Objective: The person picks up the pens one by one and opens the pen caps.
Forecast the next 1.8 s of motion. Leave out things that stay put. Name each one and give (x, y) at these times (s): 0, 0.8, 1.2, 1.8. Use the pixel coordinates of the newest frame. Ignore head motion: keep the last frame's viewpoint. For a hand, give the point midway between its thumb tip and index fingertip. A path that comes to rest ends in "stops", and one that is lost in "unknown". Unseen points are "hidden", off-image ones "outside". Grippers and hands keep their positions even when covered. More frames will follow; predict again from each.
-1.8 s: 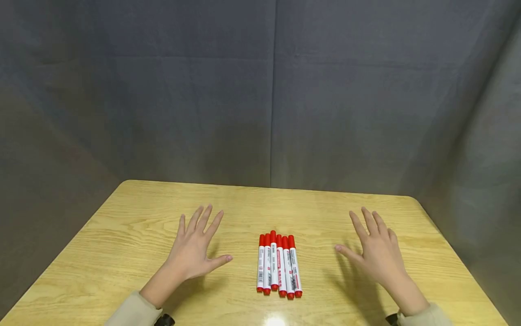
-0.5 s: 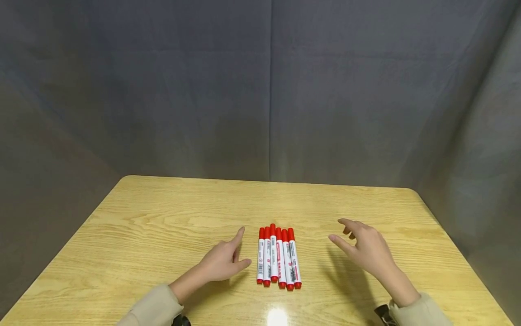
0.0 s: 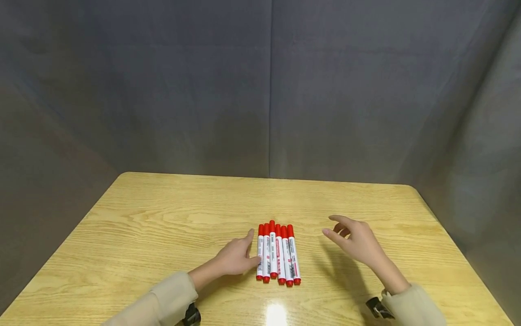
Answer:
white marker with red end: (260, 253) (254, 251) (251, 242) (260, 238)
red marker cap: (261, 230) (259, 230) (254, 222) (266, 214)
right hand: (323, 221) (315, 220) (309, 220) (291, 210)

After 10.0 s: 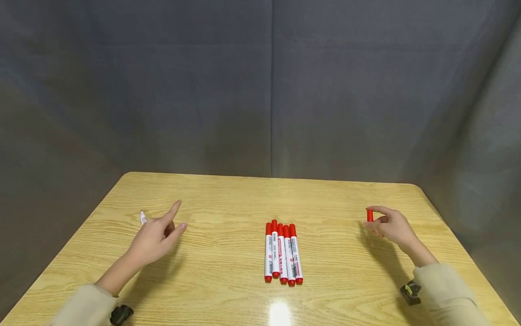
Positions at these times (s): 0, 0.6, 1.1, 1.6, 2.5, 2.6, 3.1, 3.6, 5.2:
red marker cap: (370, 216) (367, 223) (365, 228) stops
white marker with red end: (268, 254) (268, 254) (268, 254) (268, 254) (268, 254) (268, 253) (264, 249) (261, 239) (284, 263)
red marker cap: (269, 228) (269, 228) (269, 228) (269, 228) (269, 228) (269, 229) (268, 226) (266, 214) (319, 199)
left hand: (190, 210) (216, 220) (237, 228) (254, 234) (267, 241) (268, 242) (263, 241) (264, 233) (282, 254)
right hand: (361, 212) (357, 220) (356, 224) (357, 224) (353, 212) (352, 211) (340, 211) (321, 210) (310, 191)

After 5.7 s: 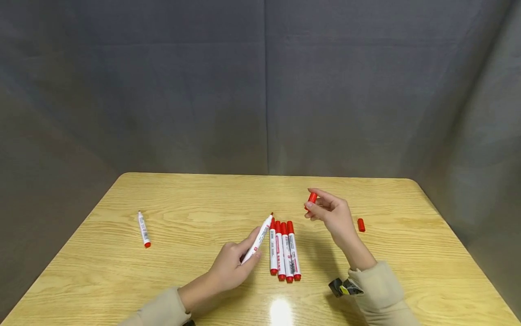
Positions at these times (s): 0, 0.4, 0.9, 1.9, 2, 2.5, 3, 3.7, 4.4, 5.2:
white marker with red end: (257, 241) (231, 225) (194, 219) (140, 222) (140, 222) (139, 220) (140, 219) (137, 221) (135, 225) (133, 232)
red marker cap: (312, 199) (308, 205) (311, 207) (322, 207) (323, 208) (334, 209) (356, 210) (371, 212) (373, 215) (369, 217)
left hand: (262, 235) (237, 221) (202, 213) (147, 219) (148, 219) (149, 220) (149, 220) (146, 219) (153, 208) (199, 216)
right hand: (305, 195) (301, 201) (304, 203) (314, 203) (315, 203) (326, 205) (348, 207) (364, 209) (367, 212) (363, 216)

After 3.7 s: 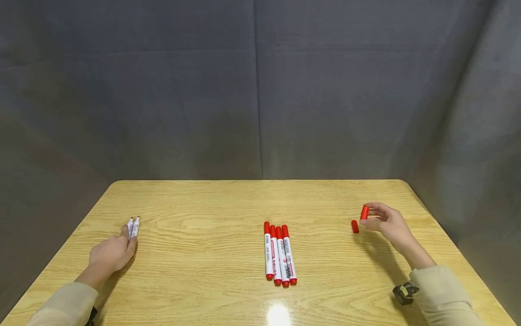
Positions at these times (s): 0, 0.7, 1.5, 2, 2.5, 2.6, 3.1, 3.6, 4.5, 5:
white marker with red end: (129, 229) (127, 234) (125, 240) stops
white marker with red end: (268, 253) (268, 253) (268, 253) (268, 253) (268, 253) (268, 253) (265, 247) (264, 242) (282, 245) (282, 241)
red marker cap: (267, 227) (267, 227) (267, 227) (267, 227) (267, 227) (267, 227) (265, 225) (265, 220) (289, 217) (294, 214)
left hand: (139, 227) (146, 215) (193, 222) (227, 230) (260, 239) (262, 237) (266, 239) (267, 234) (283, 238) (286, 233)
right hand: (358, 210) (360, 213) (357, 218) (354, 217) (355, 217) (356, 216) (354, 213) (338, 208) (291, 208) (287, 207)

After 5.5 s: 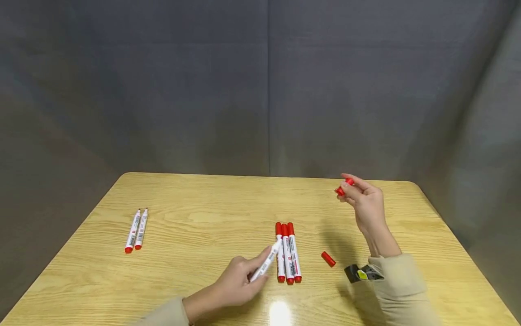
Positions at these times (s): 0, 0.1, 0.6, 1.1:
white marker with red end: (266, 262) (262, 251) (232, 224) hidden
red marker cap: (344, 187) (337, 188) (325, 194) hidden
left hand: (271, 252) (268, 248) (238, 220) unknown
right hand: (333, 178) (330, 179) (319, 191) unknown

